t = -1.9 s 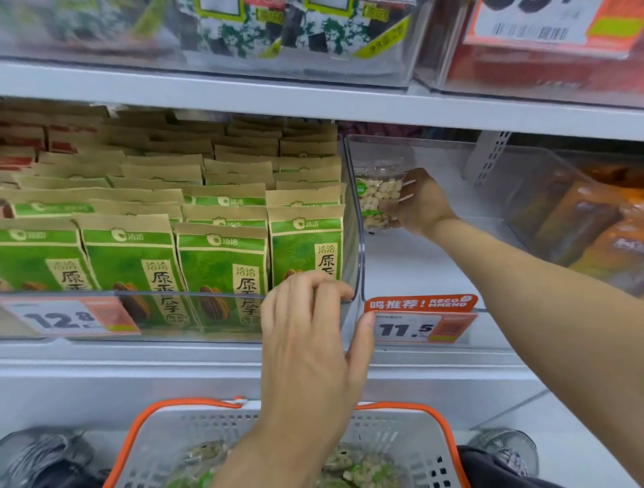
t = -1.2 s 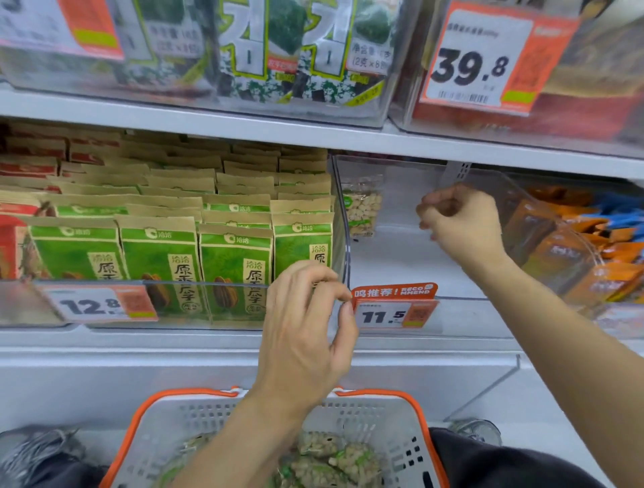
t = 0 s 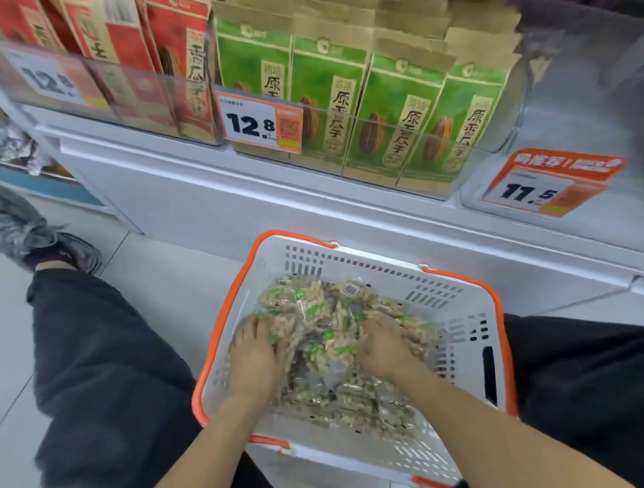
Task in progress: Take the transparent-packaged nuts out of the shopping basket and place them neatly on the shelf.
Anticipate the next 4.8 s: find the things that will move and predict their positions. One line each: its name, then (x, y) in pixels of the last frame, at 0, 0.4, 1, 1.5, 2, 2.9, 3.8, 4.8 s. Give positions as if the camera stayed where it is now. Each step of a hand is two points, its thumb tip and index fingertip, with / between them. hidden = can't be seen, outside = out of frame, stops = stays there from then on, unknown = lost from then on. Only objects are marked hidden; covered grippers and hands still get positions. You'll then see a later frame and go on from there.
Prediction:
clear nut packets with green labels: (339, 347) (338, 350) (390, 361) (413, 348) (457, 326) outside (528, 107) (524, 113)
left hand: (281, 343)/(270, 326) (299, 347)/(270, 338) (313, 328)/(297, 328) (376, 333)/(365, 311) (445, 314)/(397, 272) (574, 148)/(538, 88) (513, 179)/(488, 122) (448, 275)/(447, 252)
right hand: (357, 351)/(364, 324) (345, 353)/(363, 352) (378, 395)/(393, 351) (404, 382)/(408, 326) (436, 358)/(432, 301) outside (508, 130)/(537, 101) (563, 250)/(577, 250)

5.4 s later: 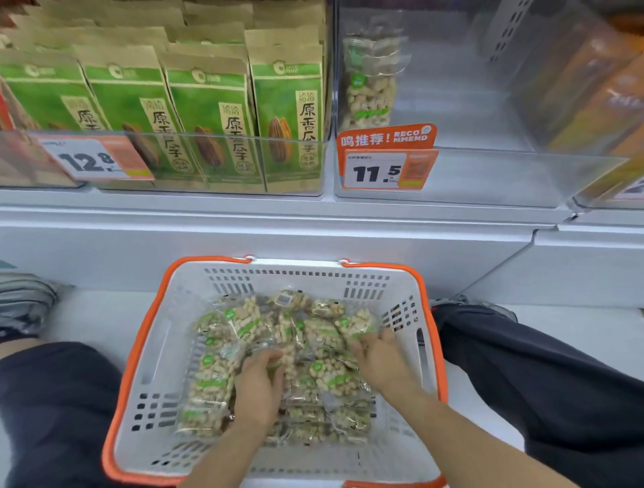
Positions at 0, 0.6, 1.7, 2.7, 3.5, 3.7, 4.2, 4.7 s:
clear nut packets with green labels: (357, 327) (349, 341) (288, 338) (303, 304) (391, 86) (370, 104) stops
left hand: (282, 369)/(282, 354) (289, 402)/(268, 398) (276, 323)/(279, 329) (350, 354)/(324, 234) (332, 183)/(324, 132) (330, 188)/(325, 135) (326, 189)/(325, 135) (287, 332)/(289, 327)
right hand: (353, 340)/(359, 351) (338, 368)/(365, 340) (307, 328)/(305, 299) (329, 404)/(286, 261) (395, 122)/(404, 56) (375, 133)/(371, 82) (406, 80)/(425, 47) (325, 306)/(322, 296)

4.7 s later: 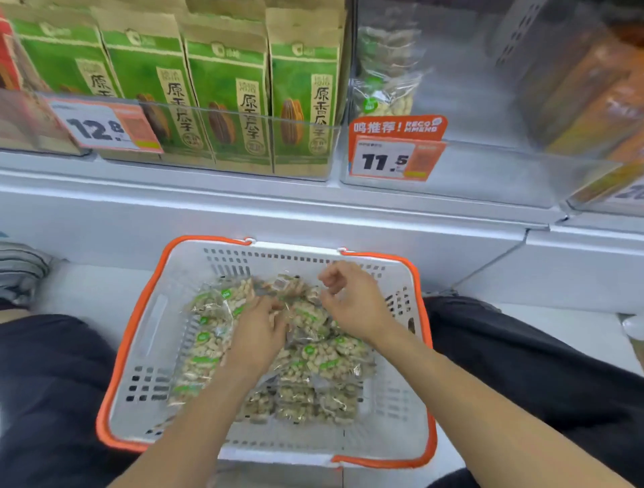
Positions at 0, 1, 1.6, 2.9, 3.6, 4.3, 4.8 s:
clear nut packets with green labels: hidden (303, 342) (299, 343) (358, 334) outside (391, 99) (383, 96)
left hand: (284, 314)/(285, 310) (272, 368)/(239, 341) (283, 375)/(274, 355) (372, 376)/(365, 298) (371, 163)/(363, 105) (369, 179)/(369, 93) (375, 178)/(372, 91)
right hand: (323, 290)/(321, 281) (296, 350)/(308, 342) (303, 364)/(310, 322) (366, 377)/(346, 299) (466, 51)/outside (404, 111)/(402, 99) (369, 114)/(379, 108)

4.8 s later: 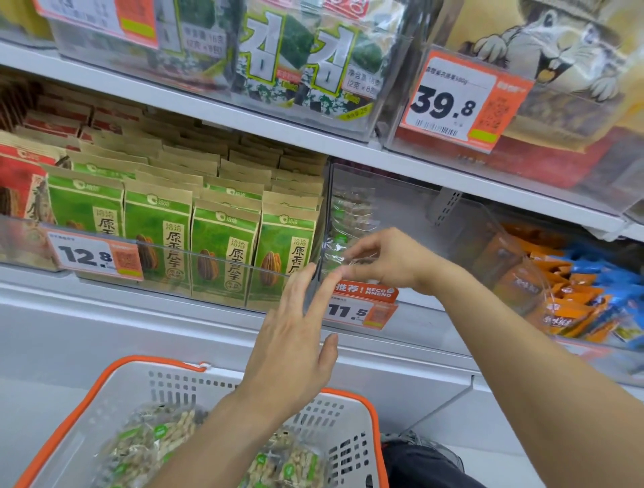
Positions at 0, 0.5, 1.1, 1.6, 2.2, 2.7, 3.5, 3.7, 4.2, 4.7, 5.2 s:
clear nut packets with green labels: hidden hidden hidden outside outside outside outside outside outside (315, 462) (445, 311)
left hand: (338, 328)/(339, 265) (338, 328)/(340, 266) (321, 325)/(328, 283) outside outside outside outside outside/(269, 481) outside/(272, 448) outside/(299, 419) (357, 333)/(356, 293)
right hand: (335, 272)/(344, 265) (353, 265)/(364, 233) (408, 273)/(411, 262) outside/(296, 474) outside outside outside/(307, 440) (308, 487)/(307, 437) outside/(298, 435) outside/(320, 407) (438, 347)/(460, 280)

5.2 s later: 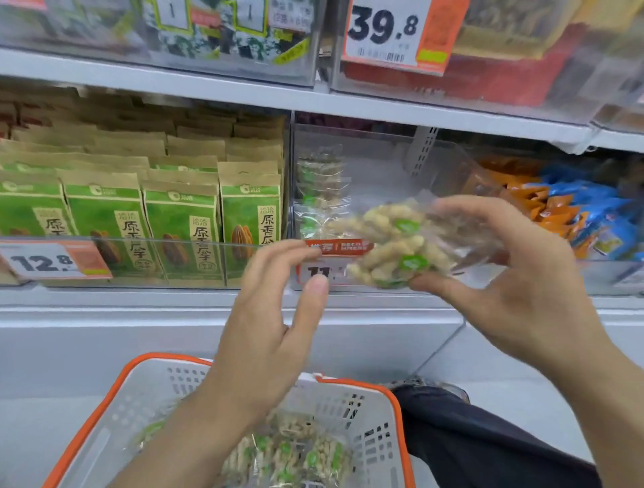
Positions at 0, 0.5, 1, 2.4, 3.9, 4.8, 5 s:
clear nut packets with green labels: (408, 244) (382, 197) (363, 182) (363, 177) stops
clear nut packets with green labels: hidden hidden hidden hidden outside (272, 456) (273, 462)
left hand: (328, 285)/(324, 247) (328, 261)/(305, 224) (334, 265)/(307, 224) (283, 335)/(286, 314) outside (306, 471)/(283, 443) (287, 472)/(261, 466)
right hand: (411, 285)/(426, 215) (384, 214)/(391, 178) (367, 166)/(373, 174) (364, 305)/(366, 302) outside/(305, 475) (283, 426)/(282, 446) (281, 425)/(295, 429)

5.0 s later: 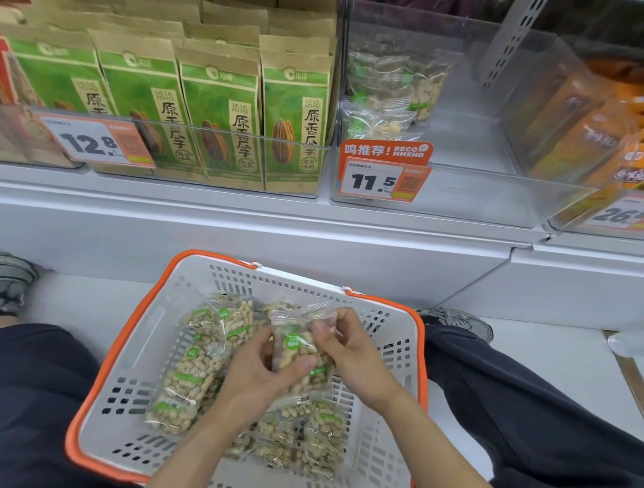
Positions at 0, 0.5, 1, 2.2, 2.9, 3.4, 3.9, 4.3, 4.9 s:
clear nut packets with green labels: (302, 352) (339, 341) (413, 265) (431, 99) (434, 106) stops
left hand: (314, 361)/(292, 353) (344, 381)/(341, 319) (395, 250)/(381, 197) (359, 206)/(337, 135) (358, 215)/(342, 139) (359, 216)/(343, 138) (314, 233)/(318, 195) (261, 387)/(257, 360) (242, 329)/(216, 316)
right hand: (311, 324)/(323, 330) (336, 398)/(343, 312) (393, 309)/(423, 245) (416, 120)/(440, 77) (423, 108)/(462, 79) (426, 120)/(449, 104) (487, 113)/(505, 86) (314, 353)/(318, 332) (310, 383)/(320, 336)

